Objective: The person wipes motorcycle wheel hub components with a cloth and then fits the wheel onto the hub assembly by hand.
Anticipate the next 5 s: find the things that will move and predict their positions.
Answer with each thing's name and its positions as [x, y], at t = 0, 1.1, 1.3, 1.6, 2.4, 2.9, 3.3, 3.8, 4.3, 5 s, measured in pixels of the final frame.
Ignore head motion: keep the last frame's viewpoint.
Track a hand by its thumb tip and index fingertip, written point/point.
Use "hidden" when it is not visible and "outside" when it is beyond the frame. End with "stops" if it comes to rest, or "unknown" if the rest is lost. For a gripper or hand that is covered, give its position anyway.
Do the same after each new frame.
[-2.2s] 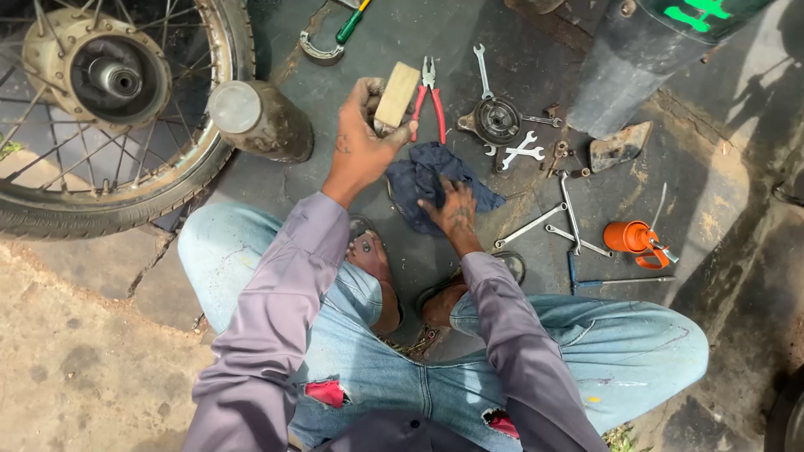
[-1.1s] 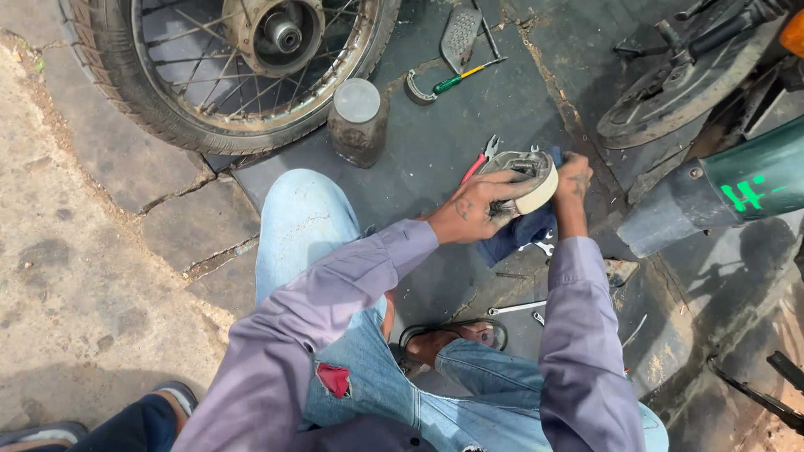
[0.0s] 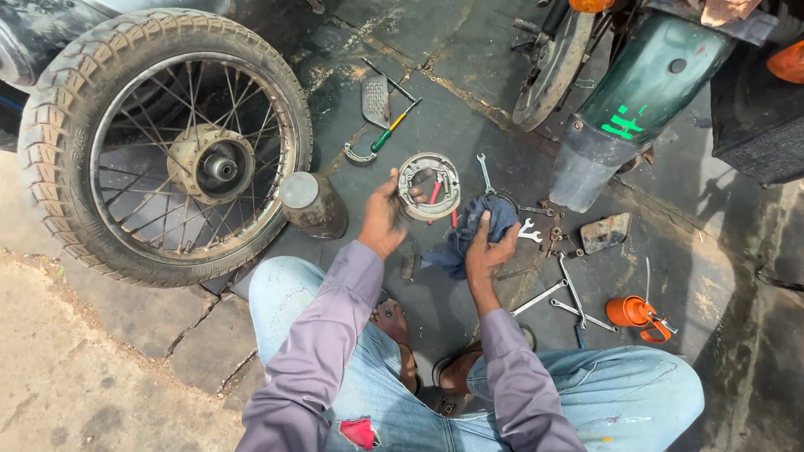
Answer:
round brake shoe assembly: [428, 186] [406, 228] [413, 224] [414, 226] [411, 225] stops
blue cloth rag: [472, 232] [442, 277] [434, 252] [432, 239] [424, 251] [421, 257] [417, 259] [415, 253] [417, 249] [417, 244]
left hand: [392, 173]/[411, 171] [398, 201]/[412, 207] [405, 197]/[418, 208] [405, 199]/[420, 211] [405, 200]/[417, 212] [396, 199]/[408, 210] [401, 199]/[414, 212] [399, 201]/[412, 213] stops
right hand: [487, 214]/[501, 212] [427, 231]/[430, 218] [428, 237]/[422, 223] [428, 237]/[422, 216] [429, 237]/[427, 224] [419, 237]/[418, 228] [424, 229]/[424, 219] [421, 234]/[420, 223] [421, 238]/[419, 229] [439, 223]/[436, 216]

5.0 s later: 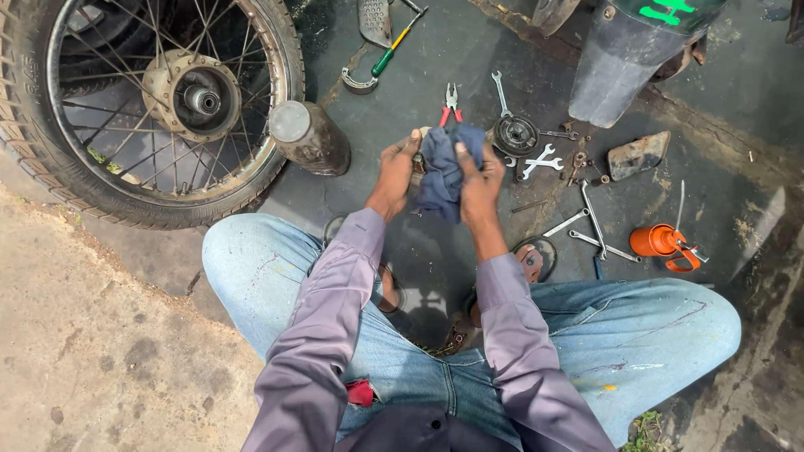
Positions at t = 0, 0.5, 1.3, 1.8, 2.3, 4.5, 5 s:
round brake shoe assembly: [421, 153] [417, 156] [422, 213] [405, 236] [399, 225] [385, 276] [385, 276]
blue cloth rag: [446, 169] [435, 289] [377, 303] [377, 303] [377, 303] [377, 303] [394, 340]
dirty jar with gray lid: [309, 138] [309, 138] [309, 138] [268, 182] [287, 156] [394, 115] [394, 115]
spoked motorcycle wheel: [176, 95] [176, 95] [176, 95] [176, 95] [176, 95] hidden [156, 189]
left hand: [415, 134]/[431, 139] [397, 148]/[397, 142] [410, 181]/[395, 170] [324, 172]/[254, 149] [325, 164]/[267, 137] unknown
right hand: [459, 151]/[455, 143] [430, 252]/[441, 243] [469, 216]/[462, 218] [462, 222]/[453, 222] [444, 247]/[468, 254] [419, 251]/[424, 236] [460, 292]/[484, 284]

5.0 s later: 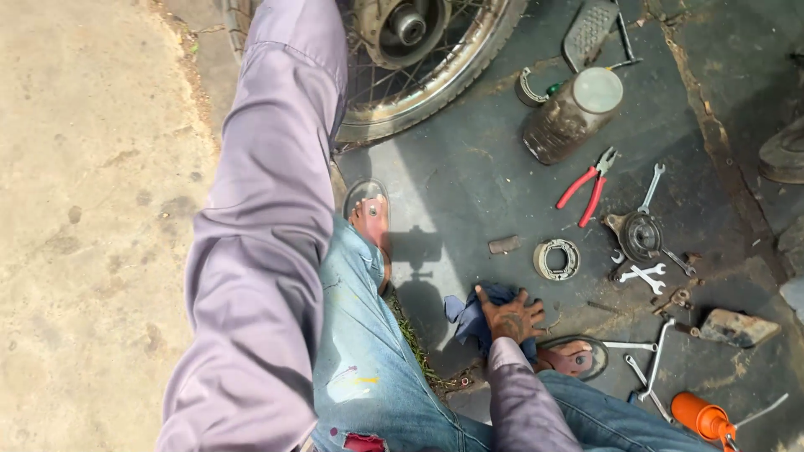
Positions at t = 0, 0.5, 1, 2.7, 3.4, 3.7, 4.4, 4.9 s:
blue cloth rag: [484, 316] [434, 251] [427, 196] [442, 217] [294, 112] [303, 128] [346, 116] [291, 141]
spoked motorcycle wheel: [402, 31] [319, 76] [323, 141] [353, 95] [248, 40] [247, 48] [265, 49] [229, 58]
left hand: [384, 35]/outside [365, 22]/outside [377, 85]/outside [252, 23]/outside [286, 17]/outside [286, 11]/outside outside outside
right hand: [484, 286]/[507, 289] [480, 166]/[479, 171] [504, 103]/[497, 90] [463, 156]/[467, 132] [337, 93]/[341, 76] [389, 132]/[378, 104] [409, 128]/[407, 121] [422, 124]/[422, 116]

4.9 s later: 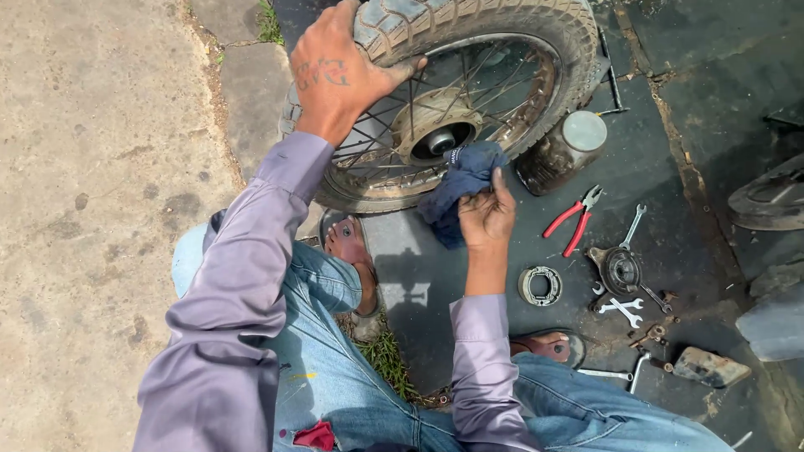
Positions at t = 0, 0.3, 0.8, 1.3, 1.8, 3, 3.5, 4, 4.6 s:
blue cloth rag: [460, 188] [450, 224] [450, 164] [519, 141] [495, 166] [462, 220] [448, 185] [514, 143] [467, 168]
spoked motorcycle wheel: [437, 119] [443, 123] [453, 119] [459, 122] [473, 124] hidden hidden [437, 103] [446, 119]
left hand: [418, 63]/[363, 2] [420, 58]/[376, 5] [440, 72]/[394, 8] [432, 69]/[387, 17] [445, 78]/[407, 20] unknown
right hand: [491, 183]/[492, 176] [468, 202]/[459, 194] [463, 145]/[460, 138] [466, 175]/[465, 153] [471, 180]/[469, 171] [471, 201]/[459, 193] [431, 187]/[428, 177] [460, 173]/[455, 157] [451, 183]/[456, 165]

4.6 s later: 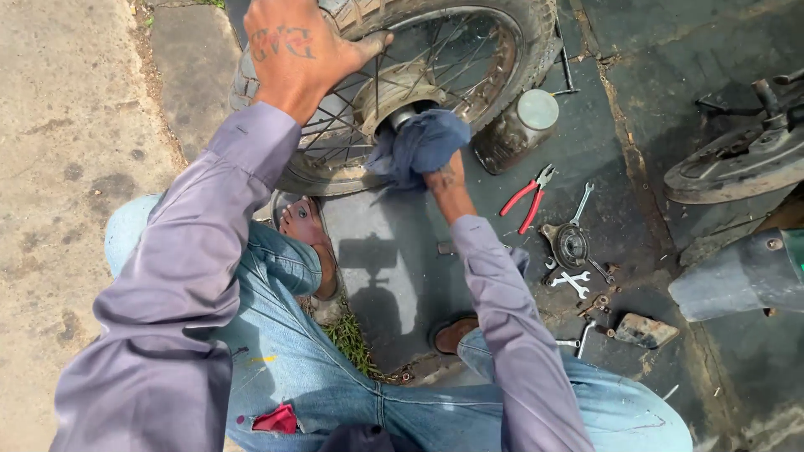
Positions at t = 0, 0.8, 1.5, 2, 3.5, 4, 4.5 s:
blue cloth rag: [421, 146] [396, 158] [478, 189] [361, 188] [393, 142] [390, 162] [375, 176]
spoked motorcycle wheel: [400, 94] [401, 98] [404, 94] [393, 86] [398, 86] [404, 76] [419, 85]
left hand: [388, 45]/outside [381, 41]/[325, 15] [374, 15]/outside [364, 2]/outside [388, 50]/outside [396, 78]/outside [397, 71]/outside
right hand: [405, 162]/[410, 143] [428, 146]/[428, 127] [527, 176]/[523, 166] [371, 215]/[363, 203] [396, 145]/[407, 133] [399, 134]/[409, 132] [403, 141]/[422, 124]

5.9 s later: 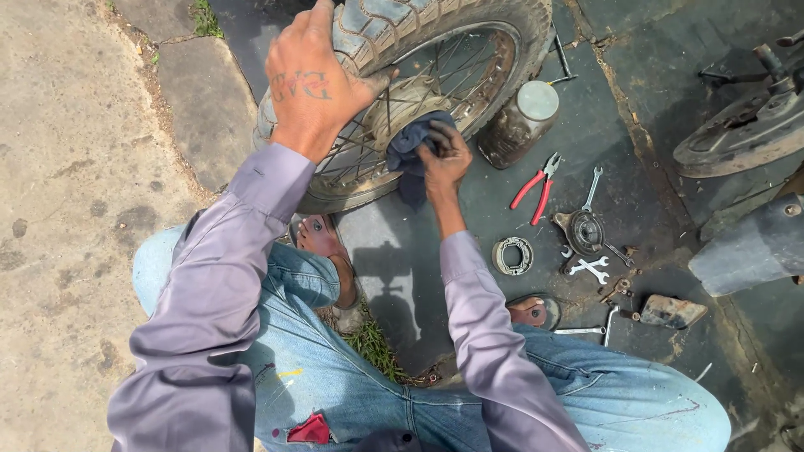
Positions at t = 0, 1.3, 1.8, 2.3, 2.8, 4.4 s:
blue cloth rag: [415, 151] [386, 188] [401, 192] [390, 181] [441, 148] [422, 241]
spoked motorcycle wheel: [408, 103] [387, 77] [400, 132] [371, 119] [425, 107] hidden
left hand: [379, 74]/[331, 0] [364, 72]/[324, 8] [406, 91]/[378, 39] [416, 73]/[395, 42] [449, 63]/[422, 1] unknown
right hand: [420, 150]/[434, 130] [389, 143]/[418, 113] [394, 98]/[373, 96] [374, 92]/[356, 92] [452, 105]/[430, 99] [418, 234]/[429, 220]

